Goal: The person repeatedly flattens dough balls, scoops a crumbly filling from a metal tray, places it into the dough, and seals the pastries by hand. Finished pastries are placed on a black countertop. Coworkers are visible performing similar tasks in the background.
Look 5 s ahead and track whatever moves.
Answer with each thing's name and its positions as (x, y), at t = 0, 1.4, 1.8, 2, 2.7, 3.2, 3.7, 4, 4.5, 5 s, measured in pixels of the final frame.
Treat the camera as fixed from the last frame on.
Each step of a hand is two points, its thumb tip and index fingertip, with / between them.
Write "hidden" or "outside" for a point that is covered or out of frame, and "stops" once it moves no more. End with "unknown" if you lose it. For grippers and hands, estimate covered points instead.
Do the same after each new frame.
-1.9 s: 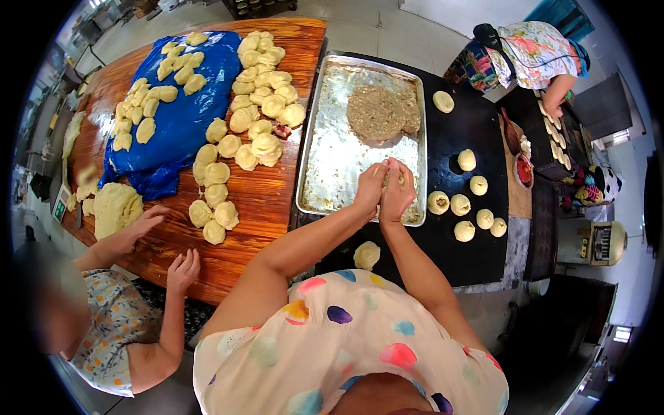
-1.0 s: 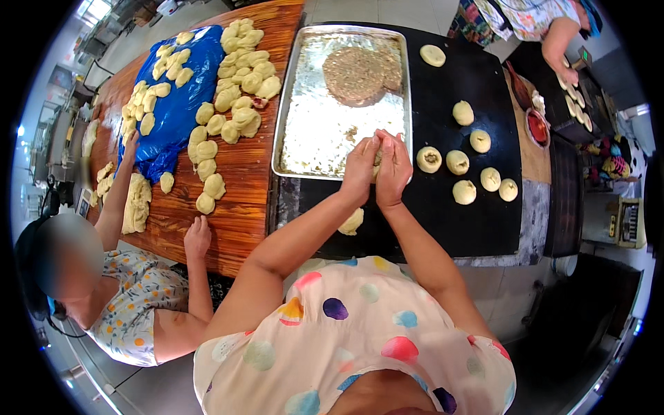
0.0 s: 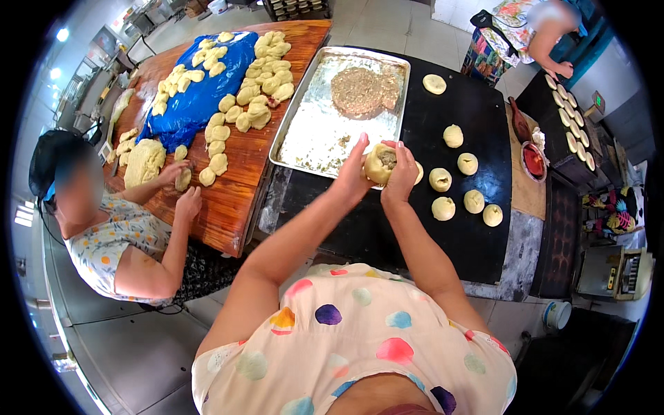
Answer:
filled dough bun: (380, 164) (406, 187) (392, 185) (397, 178) (390, 169) (397, 182) (388, 175) (392, 191) (396, 179) (400, 184)
left hand: (363, 138)/(382, 144) (411, 174)/(412, 171) (387, 143)/(403, 142) (366, 121)/(393, 129) (370, 129)/(399, 141) (380, 132)/(415, 143) (382, 143)/(404, 146) (396, 141)/(426, 161) (378, 134)/(413, 152) (386, 150)/(412, 164)
right hand: (397, 145)/(381, 143) (391, 190)/(401, 158) (386, 168)/(392, 146) (382, 173)/(389, 153) (375, 176)/(386, 155) (378, 180)/(392, 170) (387, 169)/(397, 147) (392, 181)/(389, 167) (414, 168)/(415, 137) (445, 162)/(429, 146)

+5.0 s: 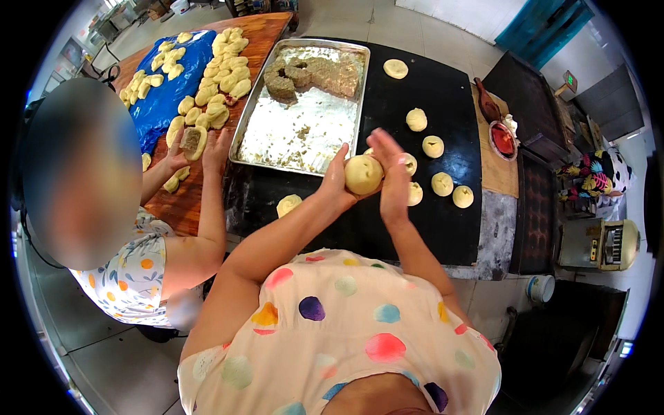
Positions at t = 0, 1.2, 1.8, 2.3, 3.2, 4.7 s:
filled dough bun: (363, 174) (370, 189) (394, 126) stops
pale dough round: (288, 205) (288, 205) (297, 209) (359, 214) (351, 210) (339, 211)
left hand: (346, 143)/(373, 155) (329, 182)/(338, 186) (303, 215)/(295, 210) (348, 223)/(347, 214) (325, 223)/(331, 220) (331, 204)/(337, 213)
right hand: (405, 152)/(388, 136) (375, 168)/(366, 170) (367, 162)/(366, 158) (374, 200)/(373, 195) (353, 195)/(372, 185) (347, 218)/(354, 216)

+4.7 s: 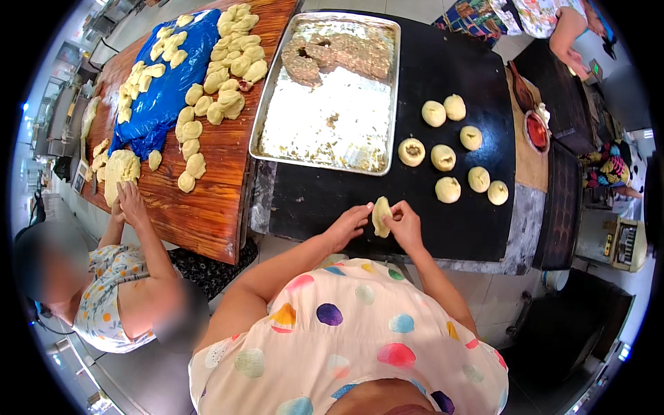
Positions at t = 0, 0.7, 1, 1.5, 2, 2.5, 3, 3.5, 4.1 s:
pale dough round: (382, 217) (275, 170) (276, 158) (300, 139) (358, 152) (379, 154) (346, 148) (355, 154) (355, 155)
lump of brown crumbly filling: hidden (315, 80) (309, 84) (335, 113) (359, 149) (376, 144) (344, 141) (358, 149) (357, 150)
left hand: (367, 203)/(372, 210) (265, 163)/(279, 160) (266, 154)/(280, 152) (292, 130)/(307, 130) (356, 130)/(366, 129) (364, 132)/(377, 125) (329, 127)/(344, 122) (353, 125)/(359, 126) (343, 114)/(367, 131)
right hand: (384, 217)/(391, 215) (311, 91)/(326, 75) (301, 92)/(317, 76) (333, 126)/(341, 108) (364, 160)/(362, 129) (402, 125)/(377, 121) (383, 103)/(348, 114) (369, 122)/(357, 136) (371, 114)/(347, 128)

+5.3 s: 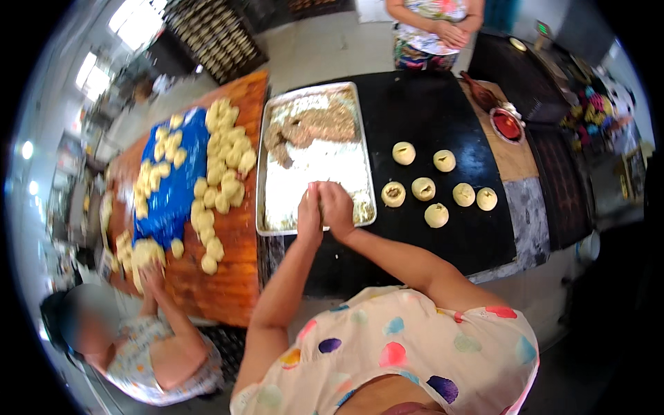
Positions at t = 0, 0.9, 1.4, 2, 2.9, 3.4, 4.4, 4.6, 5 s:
pale dough round: hidden (328, 192) (329, 194) (330, 202) (348, 192) (379, 212) (386, 241) (390, 245) (377, 242)
lump of brown crumbly filling: hidden (327, 190) (325, 189) (328, 192) (351, 190) (384, 215) hidden hidden hidden
left hand: (308, 185)/(323, 185) (299, 176)/(320, 170) (297, 170)/(325, 174) (312, 183)/(331, 179) (323, 165)/(356, 170) (378, 210)/(375, 189) (375, 218)/(359, 190) (345, 210)/(371, 189) (346, 207)/(370, 198)
right hand: (323, 186)/(318, 188) (332, 167)/(323, 161) (348, 153)/(318, 162) (335, 172)/(321, 178) (334, 216)/(345, 157) (360, 238)/(378, 180) (387, 236)/(368, 203) (378, 248)/(385, 236) (360, 240)/(368, 240)

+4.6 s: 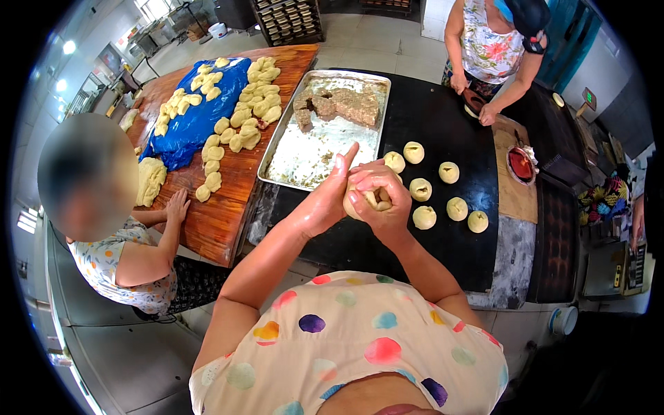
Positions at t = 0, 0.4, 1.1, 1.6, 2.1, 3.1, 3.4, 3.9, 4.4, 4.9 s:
pale dough round: (364, 199) (360, 200) (357, 200) (352, 209) (352, 197) (365, 215) (406, 203) (482, 168) (461, 174) (461, 174)
left hand: (334, 149)/(366, 152) (340, 163)/(364, 164) (333, 156)/(366, 168) (341, 161)/(360, 173) (335, 166)/(346, 169) (356, 177)/(371, 186) (360, 181)/(374, 196) (321, 202)/(333, 210) (292, 188)/(300, 190) (263, 168)/(260, 167)
right hand: (352, 196)/(362, 186) (339, 186)/(347, 188) (359, 177)/(339, 175) (345, 190)/(341, 178) (354, 174)/(345, 174) (375, 191)/(367, 189) (425, 179)/(411, 178) (479, 160)/(486, 157) (393, 151)/(392, 148) (276, 154)/(277, 152)

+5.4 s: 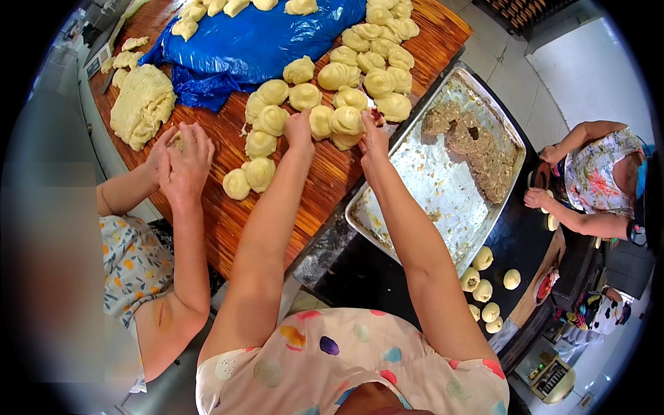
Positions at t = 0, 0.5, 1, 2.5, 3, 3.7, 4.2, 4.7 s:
pale dough round: (322, 121) (317, 148) (372, 283) (369, 271) stops
pale dough round: (348, 120) (348, 144) (405, 295) (419, 326) (427, 324) (422, 321) (421, 322) (423, 295)
pale dough round: (347, 137) (346, 161) (397, 296) (400, 293) (400, 293) (400, 293) (400, 293) hidden
left hand: (309, 106)/(311, 116) (327, 139)/(320, 133) (377, 281)/(373, 274) (398, 308)/(396, 306) (391, 316)/(390, 314) (398, 322)/(397, 320) (408, 317)/(405, 313) (420, 276)/(425, 275)
right hand: (362, 113)/(362, 118) (352, 141)/(354, 139) (389, 299)/(412, 281) (423, 301)/(443, 290) (416, 301)/(434, 289) (434, 321)/(446, 313) (420, 320)/(427, 323) (453, 285)/(455, 278)

